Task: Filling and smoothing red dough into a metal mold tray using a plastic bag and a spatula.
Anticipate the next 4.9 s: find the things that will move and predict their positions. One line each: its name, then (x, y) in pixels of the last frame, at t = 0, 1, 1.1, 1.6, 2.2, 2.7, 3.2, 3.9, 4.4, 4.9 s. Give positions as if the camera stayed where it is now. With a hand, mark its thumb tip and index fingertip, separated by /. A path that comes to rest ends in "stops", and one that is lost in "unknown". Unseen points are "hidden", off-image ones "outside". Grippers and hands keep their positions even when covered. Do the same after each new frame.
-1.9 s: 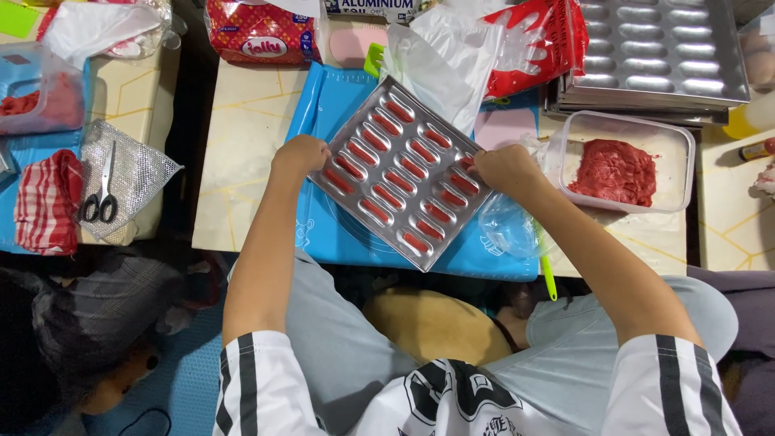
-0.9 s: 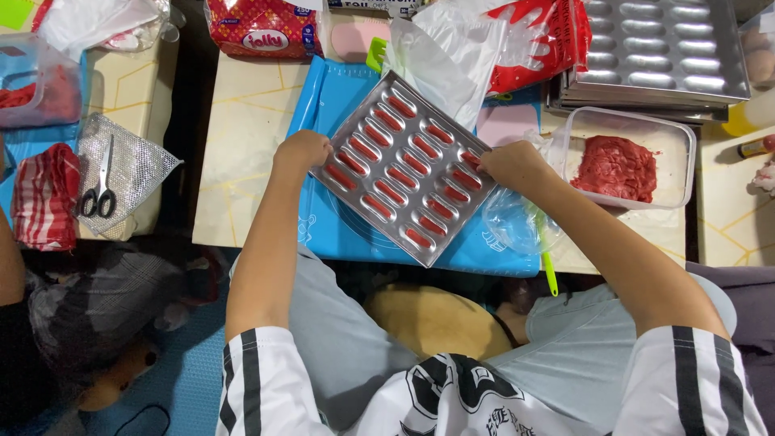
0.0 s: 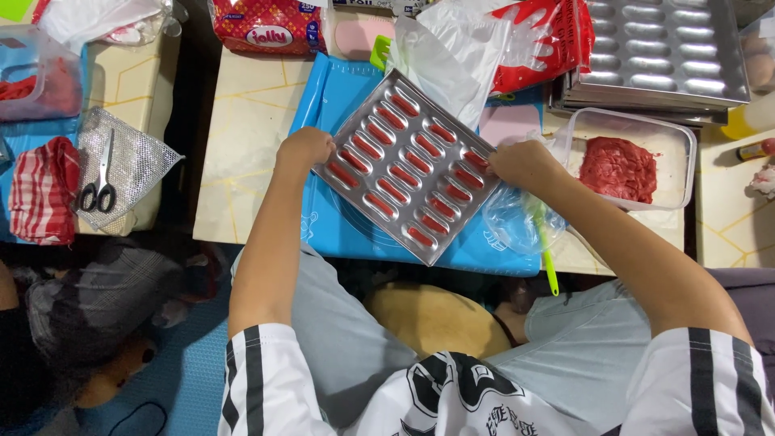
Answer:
metal mold tray with red dough strips: (411, 167) (411, 166) (411, 165) (411, 165) (411, 166) (409, 165) (400, 159) (415, 152) (406, 179) (453, 162)
clear plastic piping bag: (523, 212) (520, 211) (520, 211) (518, 211) (517, 212) (561, 208) (627, 178) (692, 160) stops
lime green spatula: (545, 246) (545, 246) (545, 246) (545, 246) (545, 246) (545, 246) (545, 246) (545, 246) (564, 209) (644, 123)
left hand: (330, 147)/(327, 144) (330, 144)/(327, 145) (330, 144)/(327, 145) (330, 143)/(327, 143) (330, 142)/(323, 151) (326, 152)/(324, 147) (323, 133)/(314, 131) (337, 126)/(342, 125) (334, 122)/(344, 120) (384, 98)/(387, 100)
right hand: (499, 162)/(501, 165) (493, 164)/(498, 162) (493, 164)/(498, 163) (496, 165)/(498, 159) (504, 163)/(508, 164) (583, 164)/(580, 162) (616, 135)/(613, 126) (523, 266)/(529, 240) (575, 255)/(560, 240) (610, 175)/(597, 156)

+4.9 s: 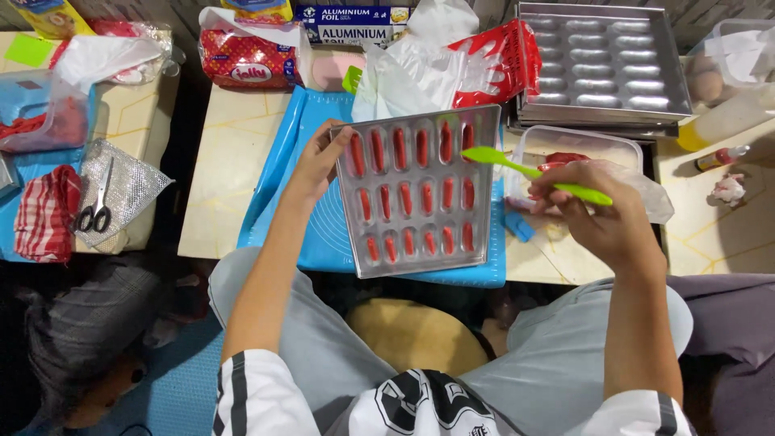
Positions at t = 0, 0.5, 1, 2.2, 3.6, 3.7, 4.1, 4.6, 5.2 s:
metal mold tray with red dough strips: (417, 191) (422, 203) (417, 203) (416, 206) (421, 200) (422, 200) (419, 200) (416, 205) (416, 210)
lime green spatula: (533, 174) (519, 126) (470, 126) (470, 135) (406, 166) (408, 168) (414, 176) (411, 176) (453, 143)
left hand: (346, 132)/(352, 133) (349, 151)/(357, 148) (345, 151)/(354, 152) (339, 145)/(350, 154) (314, 144)/(336, 137) (314, 144)/(335, 138) (315, 145)/(335, 138) (319, 145)/(341, 143) (324, 144)/(346, 144)
right hand: (557, 207)/(541, 189) (534, 161)/(521, 152) (503, 170)/(500, 156) (501, 152)/(499, 142) (494, 238)/(489, 220) (496, 239)/(490, 219) (490, 236)/(484, 215) (485, 224)/(480, 210) (520, 186)/(516, 167)

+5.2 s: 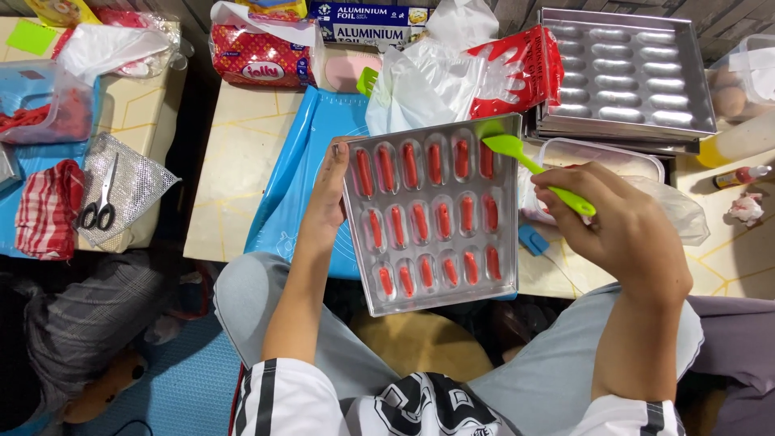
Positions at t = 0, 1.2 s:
lime green spatula: (538, 173) (529, 193)
left hand: (342, 146)/(362, 146) (324, 146)/(344, 139)
right hand: (546, 198)/(544, 179) (536, 219)/(532, 203)

